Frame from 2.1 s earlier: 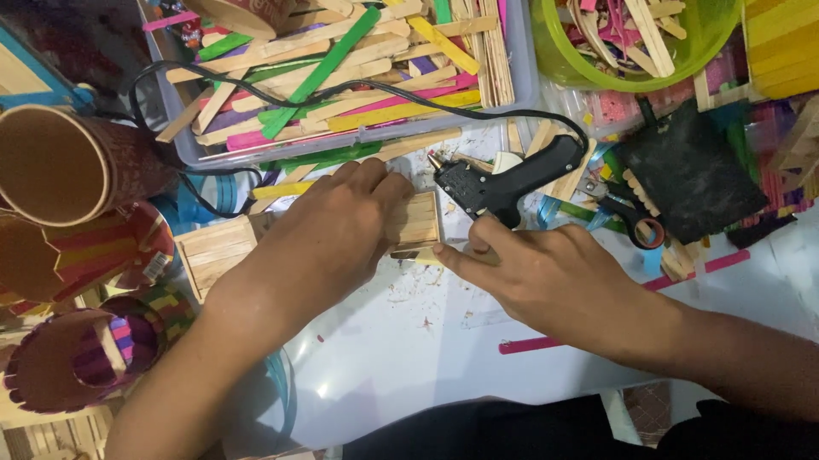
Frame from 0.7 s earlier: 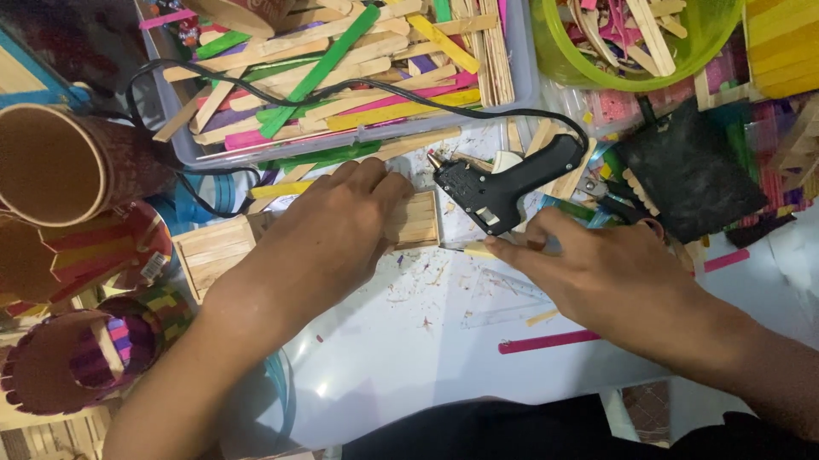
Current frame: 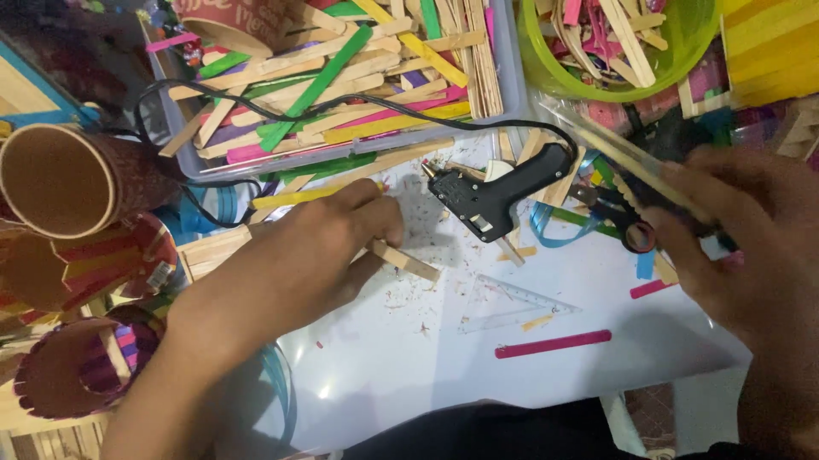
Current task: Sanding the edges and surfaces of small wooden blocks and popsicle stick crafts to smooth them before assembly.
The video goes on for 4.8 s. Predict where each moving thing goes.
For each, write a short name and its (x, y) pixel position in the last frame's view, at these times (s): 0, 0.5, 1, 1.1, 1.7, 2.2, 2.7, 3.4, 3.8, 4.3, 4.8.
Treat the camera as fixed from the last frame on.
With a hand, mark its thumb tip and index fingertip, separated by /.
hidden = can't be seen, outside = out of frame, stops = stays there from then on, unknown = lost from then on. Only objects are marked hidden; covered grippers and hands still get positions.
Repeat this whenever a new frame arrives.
small square popsicle-stick tray: (401, 257) (457, 290) (486, 231) (499, 244) (504, 267) (500, 301) (475, 261) (470, 270) (482, 290) (476, 297) (501, 314)
pale yellow craft knife: (640, 170) (643, 125) stops
left hand: (386, 252)/(379, 254) (441, 303)/(428, 224) (405, 201)/(362, 201) (406, 204)/(381, 184) (486, 279)/(513, 241) (498, 294)/(542, 226) (475, 267)/(497, 184) (493, 285)/(486, 252) (496, 297)/(492, 267) (494, 306)/(505, 279) (503, 330)/(507, 309)
right hand: (654, 215)/(672, 177) (498, 295)/(485, 262) (522, 244)/(528, 206) (526, 259)/(528, 224) (535, 296)/(550, 233) (561, 228)/(564, 220) (593, 209)/(561, 212) (530, 275)/(527, 281) (541, 289)/(540, 301) (531, 295)/(535, 287) (545, 330)/(535, 309)

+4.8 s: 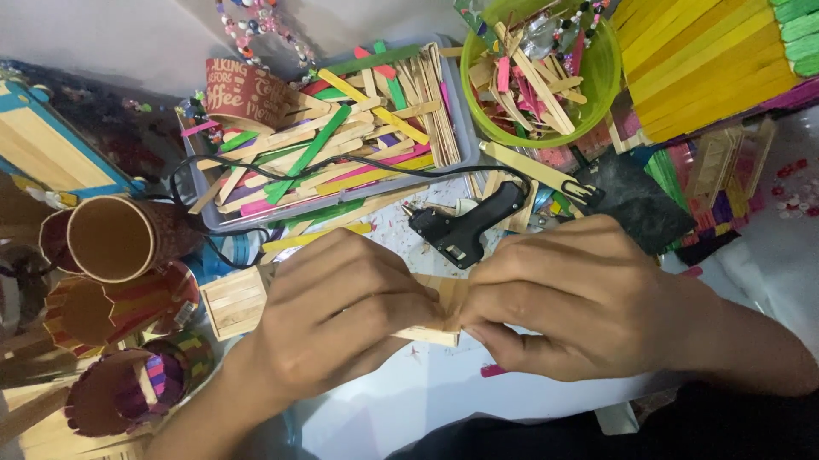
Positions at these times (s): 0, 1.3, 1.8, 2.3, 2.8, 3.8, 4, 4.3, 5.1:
small square popsicle-stick tray: (433, 313) (431, 333) (415, 315) (415, 313) (400, 317) (419, 295) (419, 291) (419, 290) (368, 267)
left hand: (417, 317)/(437, 310) (427, 337)/(442, 322) (430, 327)/(445, 291) (447, 312)/(443, 290) (421, 326)/(421, 296) (437, 292)/(449, 284) (442, 290)/(445, 278) (445, 291)/(445, 284) (388, 258)/(392, 212)
right hand: (471, 326)/(466, 311) (486, 339)/(472, 312) (471, 300)/(466, 292) (469, 292)/(474, 286) (524, 278)/(516, 275) (469, 287)/(472, 283) (469, 279)/(478, 281) (473, 283)/(484, 284) (573, 248)/(561, 225)

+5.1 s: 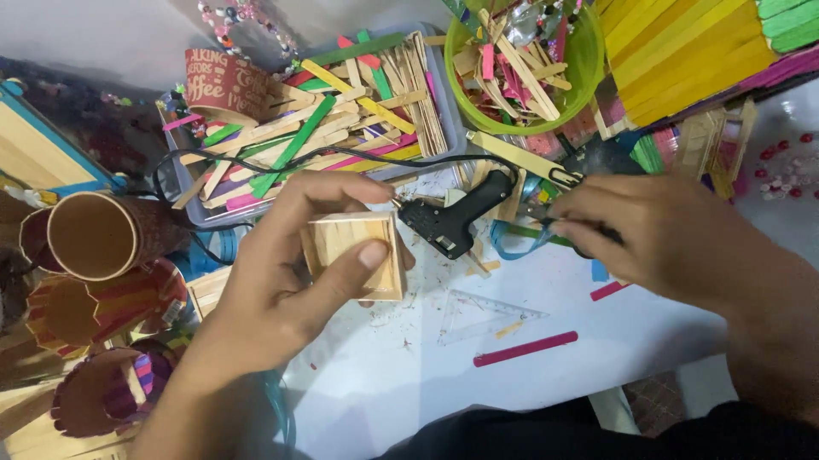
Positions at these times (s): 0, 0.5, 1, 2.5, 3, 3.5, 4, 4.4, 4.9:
small square popsicle-stick tray: (354, 256) (384, 316) (378, 302) (382, 260) stops
pale yellow craft knife: (522, 158) (524, 169) (531, 172) (449, 248) (402, 295) (398, 281) stops
left hand: (375, 246)/(378, 201) (385, 298)/(398, 308) (396, 307)/(389, 271) (370, 287)/(381, 235) (366, 276)/(386, 237) stops
right hand: (562, 236)/(550, 213) (551, 232)/(549, 198) (565, 199)/(562, 162) (480, 269)/(460, 244) (465, 293)/(421, 287) (448, 287)/(420, 280) (450, 291)/(419, 281) (451, 289)/(421, 279) (460, 280)/(420, 278)

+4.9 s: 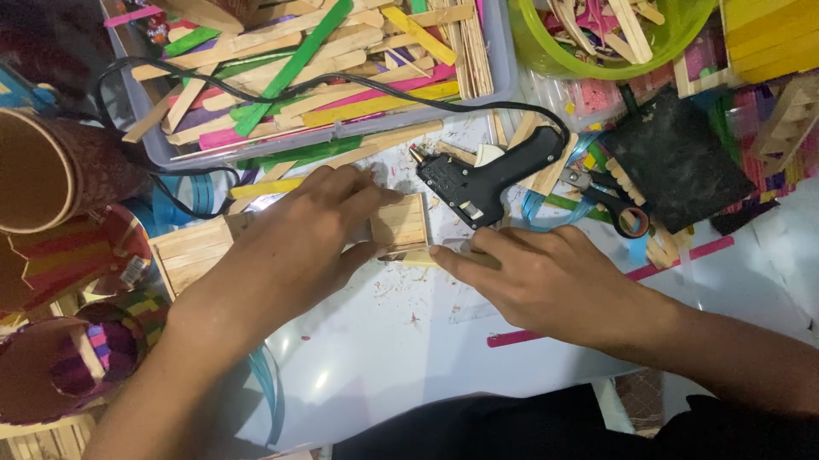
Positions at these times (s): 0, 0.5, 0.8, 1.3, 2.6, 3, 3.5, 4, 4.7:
small square popsicle-stick tray: (397, 224) (403, 225) (399, 232) (361, 212) (409, 221) stops
pale yellow craft knife: (433, 258) (601, 172) (560, 180) (713, 235) (491, 268) (444, 258) stops
plain wooden popsicle stick: hidden hidden hidden (582, 251) (417, 251) hidden hidden hidden hidden
left hand: (378, 247)/(403, 195) (390, 259)/(395, 199) (385, 266)/(387, 217) (337, 275)/(338, 205) (397, 253)/(401, 192) (396, 245)/(407, 194) stops
right hand: (484, 253)/(439, 248) (584, 216)/(607, 152) (541, 204)/(574, 122) (671, 305)/(691, 193) (530, 270)/(478, 251) (510, 240)/(445, 247) (503, 239)/(439, 245) (495, 240)/(440, 243) (486, 242)/(439, 244)

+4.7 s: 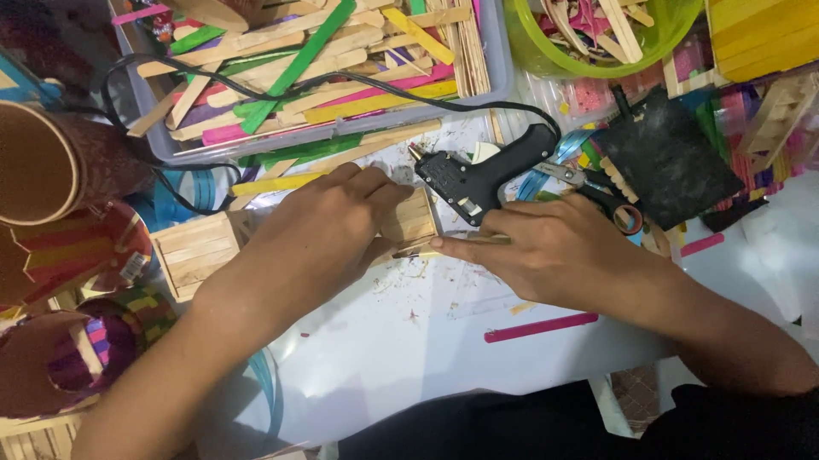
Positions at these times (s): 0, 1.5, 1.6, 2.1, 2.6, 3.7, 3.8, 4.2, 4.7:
small square popsicle-stick tray: (407, 217) (390, 196) (391, 197) stops
pale yellow craft knife: (438, 252) (440, 271) (440, 266) (487, 209) (464, 245) (434, 228) (434, 227) (433, 227) (441, 225)
black hot glue gun: (485, 175) (485, 175) (485, 175) (491, 146) (489, 154) stops
left hand: (393, 242)/(409, 192) (370, 223)/(381, 165) (373, 227)/(383, 167) (391, 226)/(382, 171) (383, 229)/(382, 179) (373, 222)/(401, 168) (370, 223)/(401, 168) (372, 219)/(398, 169) (364, 220)/(399, 168)
right hand: (483, 238)/(437, 240) (444, 284)/(417, 231) (457, 273)/(429, 235) (493, 213)/(462, 166) (480, 246)/(466, 226) (484, 206)/(449, 217) (480, 206)/(453, 216) (476, 207)/(462, 216) (478, 213)/(459, 213)

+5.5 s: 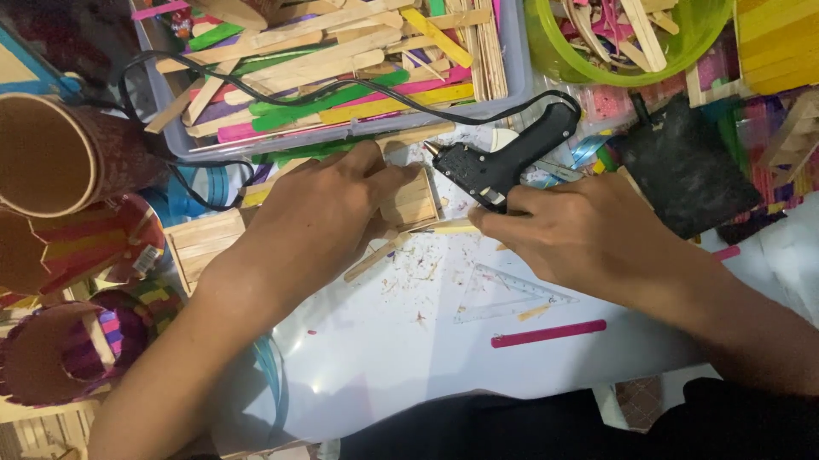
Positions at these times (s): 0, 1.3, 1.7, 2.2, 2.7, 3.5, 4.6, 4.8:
pale yellow craft knife: (461, 226) (455, 236) (446, 233) (444, 234) (442, 234) (457, 229) (443, 234) (444, 235)
right hand: (505, 215)/(477, 215) (495, 220)/(471, 225) (480, 221)/(476, 223) (479, 217)/(473, 225) (488, 220)/(462, 221) (508, 213)/(473, 218) (499, 222)/(462, 218) (498, 224)/(463, 221)

